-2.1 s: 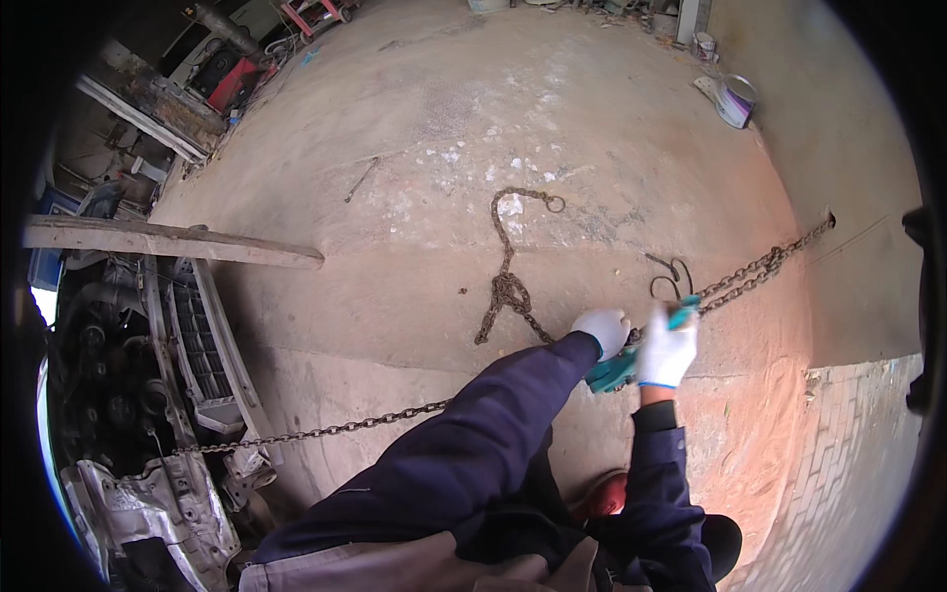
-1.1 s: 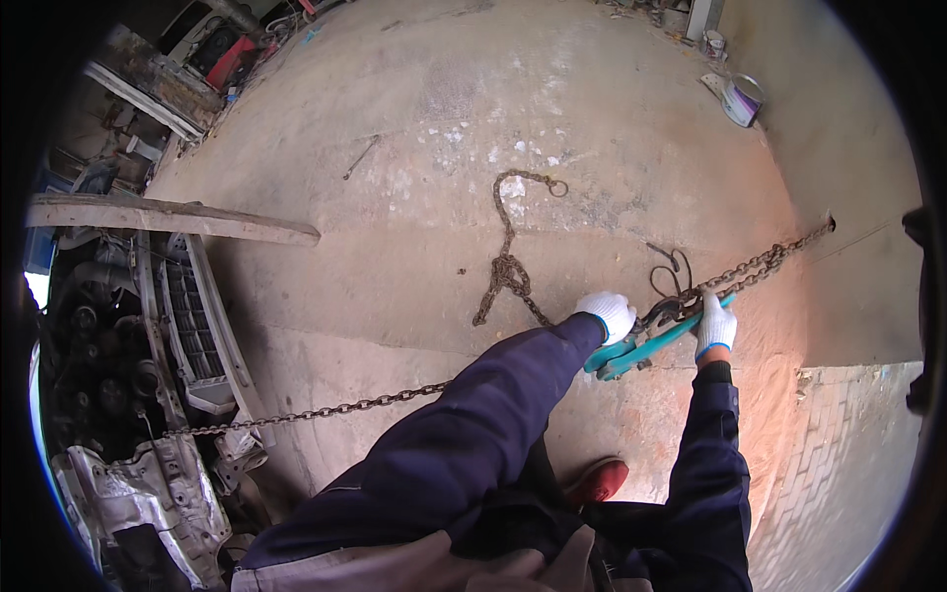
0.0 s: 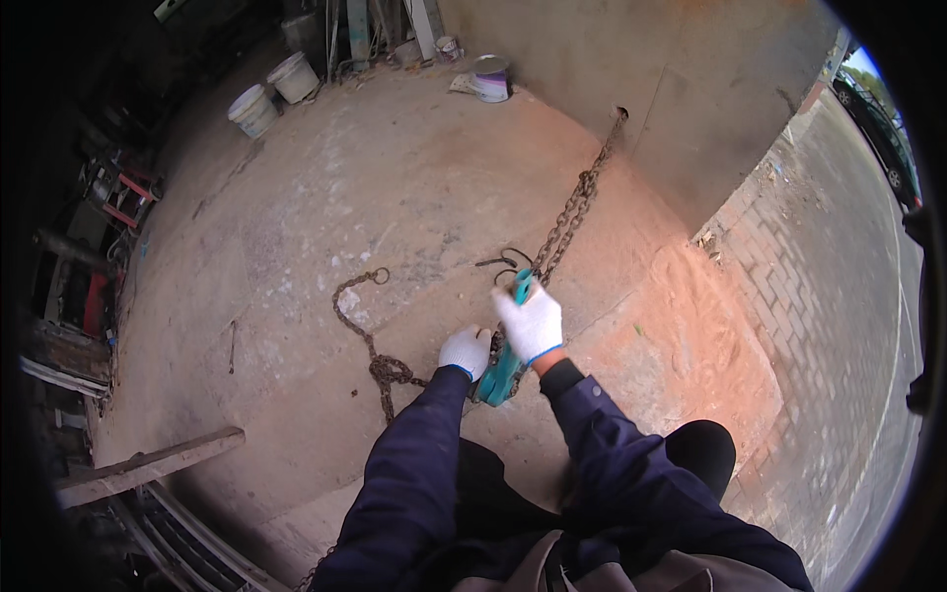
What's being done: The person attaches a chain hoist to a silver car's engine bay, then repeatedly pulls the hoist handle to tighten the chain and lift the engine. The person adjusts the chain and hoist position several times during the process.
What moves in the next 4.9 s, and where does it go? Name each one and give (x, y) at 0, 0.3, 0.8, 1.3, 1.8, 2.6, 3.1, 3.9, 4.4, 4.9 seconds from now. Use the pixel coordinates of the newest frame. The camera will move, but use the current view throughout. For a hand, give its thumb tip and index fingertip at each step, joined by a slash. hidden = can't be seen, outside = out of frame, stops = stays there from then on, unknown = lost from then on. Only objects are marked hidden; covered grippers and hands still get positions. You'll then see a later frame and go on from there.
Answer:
teal lever chain hoist: (500, 370) (507, 364) (510, 359) (507, 359) (472, 359) (504, 356) (489, 380) (507, 355) (508, 367) (512, 356)
left hand: (485, 334)/(478, 337) (486, 330)/(477, 339) (485, 326)/(476, 335) (489, 329)/(481, 335) (492, 329)/(490, 331) (491, 327)/(481, 328) (490, 344)/(486, 329) (483, 325)/(466, 328) (482, 328)/(474, 333) (479, 321)/(476, 312)
right hand: (498, 294)/(511, 298) (522, 277)/(530, 289) (538, 262)/(546, 277) (525, 263)/(536, 274) (432, 373)/(452, 356) (516, 254)/(531, 261) (454, 341)/(478, 330) (524, 257)/(535, 263) (417, 413)/(434, 388) (408, 364)/(433, 349)

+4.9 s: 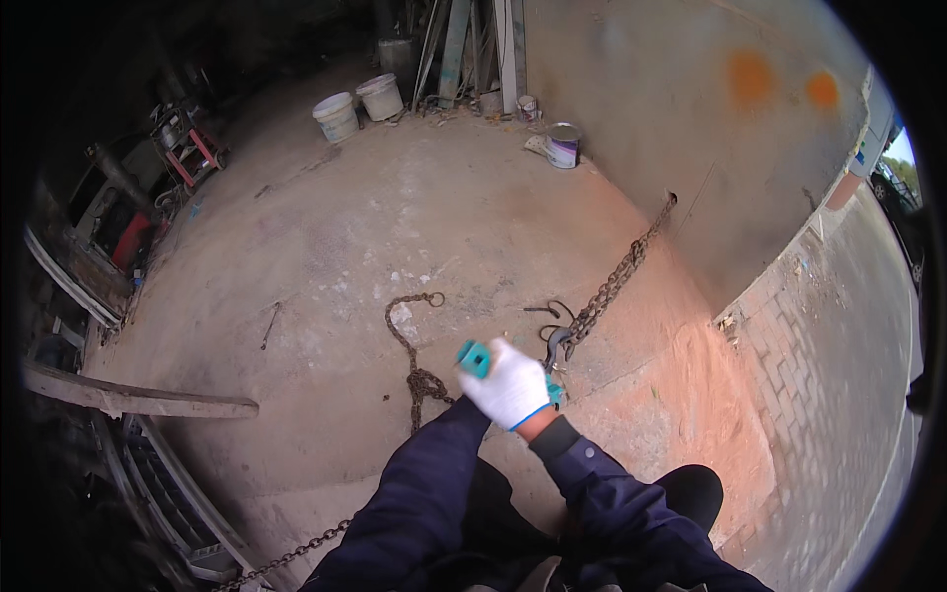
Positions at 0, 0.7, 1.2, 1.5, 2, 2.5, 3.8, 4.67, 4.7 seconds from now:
teal lever chain hoist: (547, 388) (549, 386) (540, 387) (539, 387) (498, 340) (529, 382) (531, 379) (544, 380) (543, 380)
left hand: (521, 355)/(517, 349) (532, 360)/(533, 351) (519, 349)/(507, 357) (514, 359)/(509, 354) (518, 353)/(505, 348) (515, 343)/(496, 340) (514, 338)/(496, 333) (526, 339)/(507, 340) (529, 339)/(509, 340)
right hand: (466, 369)/(488, 363) (464, 370)/(484, 358) (581, 290)/(589, 297) (456, 403)/(466, 381) (495, 353)/(513, 345) (594, 296)/(597, 304) (597, 283)/(597, 290) (610, 279)/(607, 284) (611, 274)/(608, 276)

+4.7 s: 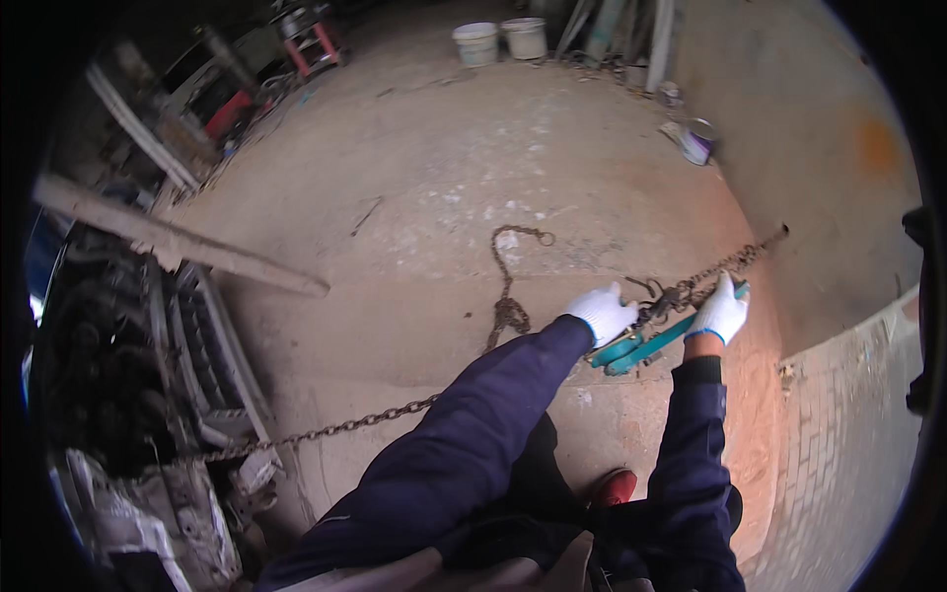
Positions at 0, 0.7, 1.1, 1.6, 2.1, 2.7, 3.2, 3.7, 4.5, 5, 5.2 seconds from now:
teal lever chain hoist: (630, 348) (626, 329) (621, 325) (622, 335) (626, 323) (637, 310) (624, 319) (627, 322) (630, 324) (594, 375) (607, 360)
long steel load chain: hidden (371, 416) (357, 417) (360, 430) (359, 424) (355, 418) (352, 421) (362, 422) (354, 423) (342, 416) (350, 421)
left hand: (632, 304)/(610, 299) (520, 374)/(489, 377) (526, 370)/(493, 375) (532, 367)/(501, 372) (513, 365)/(500, 367) (511, 360)/(504, 362) (505, 362)/(502, 361) (506, 363)/(501, 367) (510, 367)/(505, 366) (512, 356)/(509, 360) (509, 369)/(502, 372)
right hand: (724, 273)/(721, 274) (701, 248)/(703, 239) (707, 247)/(722, 217) (656, 257)/(681, 248) (623, 205)/(649, 203) (673, 219)/(687, 237) (719, 201)/(708, 201) (679, 192)/(677, 190) (657, 185)/(646, 174) (502, 385)/(502, 382) (588, 317)/(599, 324)

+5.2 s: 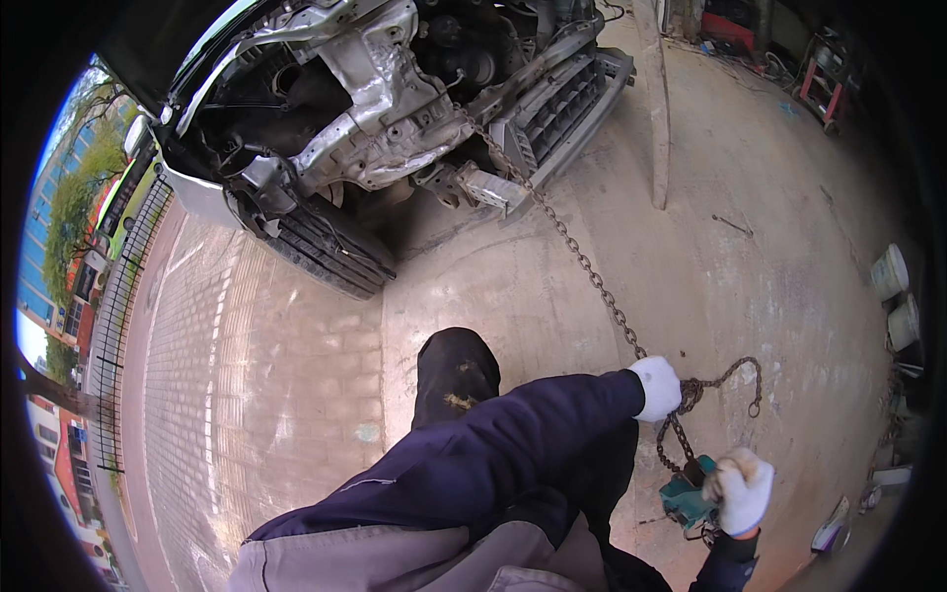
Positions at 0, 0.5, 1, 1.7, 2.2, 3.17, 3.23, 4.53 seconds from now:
teal lever chain hoist: (691, 494) (700, 500) (697, 498) (674, 500) (696, 497) (682, 509) (676, 506) (705, 485)
left hand: (658, 408)/(652, 402) (661, 408)/(656, 402) (659, 406)/(655, 400) (662, 406)/(659, 401) (664, 409)/(660, 404) (721, 483)/(752, 428) (721, 453)/(736, 400) (639, 386)/(651, 387)
right hand: (726, 470)/(719, 480) (807, 513)/(794, 513) (767, 495)/(751, 513) (679, 445)/(681, 456) (774, 476)/(753, 493) (756, 445)/(741, 455) (728, 414)/(717, 421) (633, 389)/(635, 392)

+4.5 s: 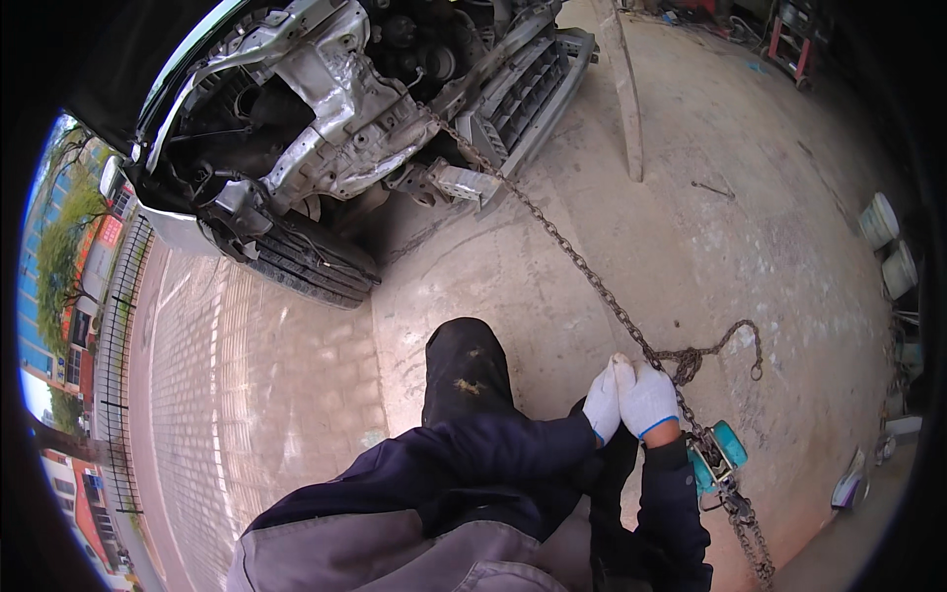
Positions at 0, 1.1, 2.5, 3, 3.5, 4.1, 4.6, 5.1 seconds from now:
teal lever chain hoist: (713, 456) (715, 456) (723, 453) (718, 445) (720, 442) (721, 439) (723, 469) (723, 497)
left hand: (635, 363)/(647, 363) (645, 360)/(664, 375) (789, 479)/(796, 459) (791, 463)/(795, 452) (737, 459)/(759, 432) (783, 477)/(791, 457) (726, 453)/(749, 426) (785, 481)/(780, 455)
right hand: (629, 367)/(631, 369) (633, 367)/(637, 373) (812, 480)/(786, 480) (815, 459)/(786, 465) (746, 461)/(730, 457) (813, 467)/(784, 473) (724, 447)/(715, 450) (845, 485)/(826, 485)

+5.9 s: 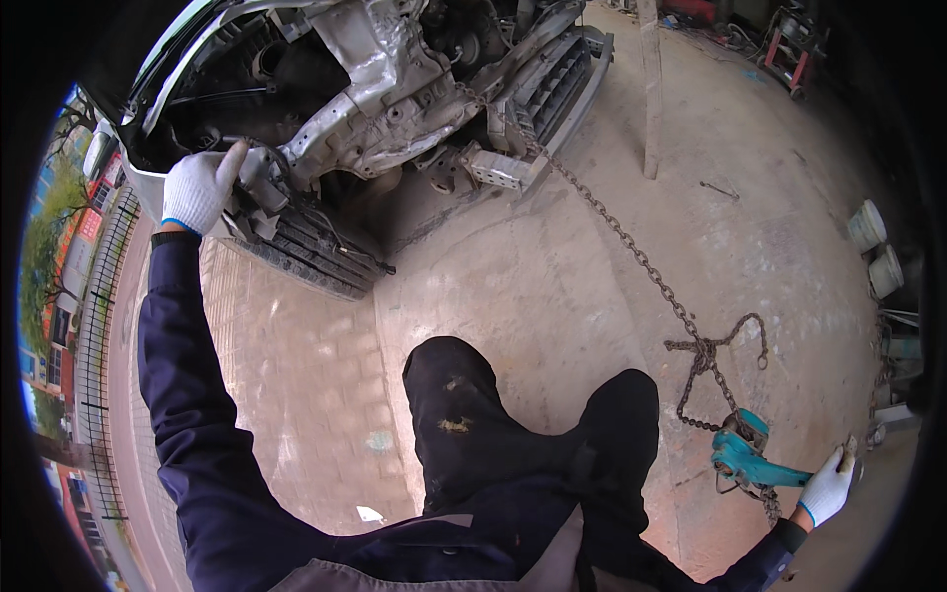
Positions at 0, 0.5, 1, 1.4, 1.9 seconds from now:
left hand: (238, 154)/(228, 163) (203, 168)/(209, 193) (233, 191)/(228, 207) (309, 257)/(309, 250) (577, 531)/(550, 484)
right hand: (841, 449)/(847, 448) (817, 466)/(824, 491) (755, 512)/(770, 517) (752, 504)/(753, 505) (760, 511)/(755, 516)

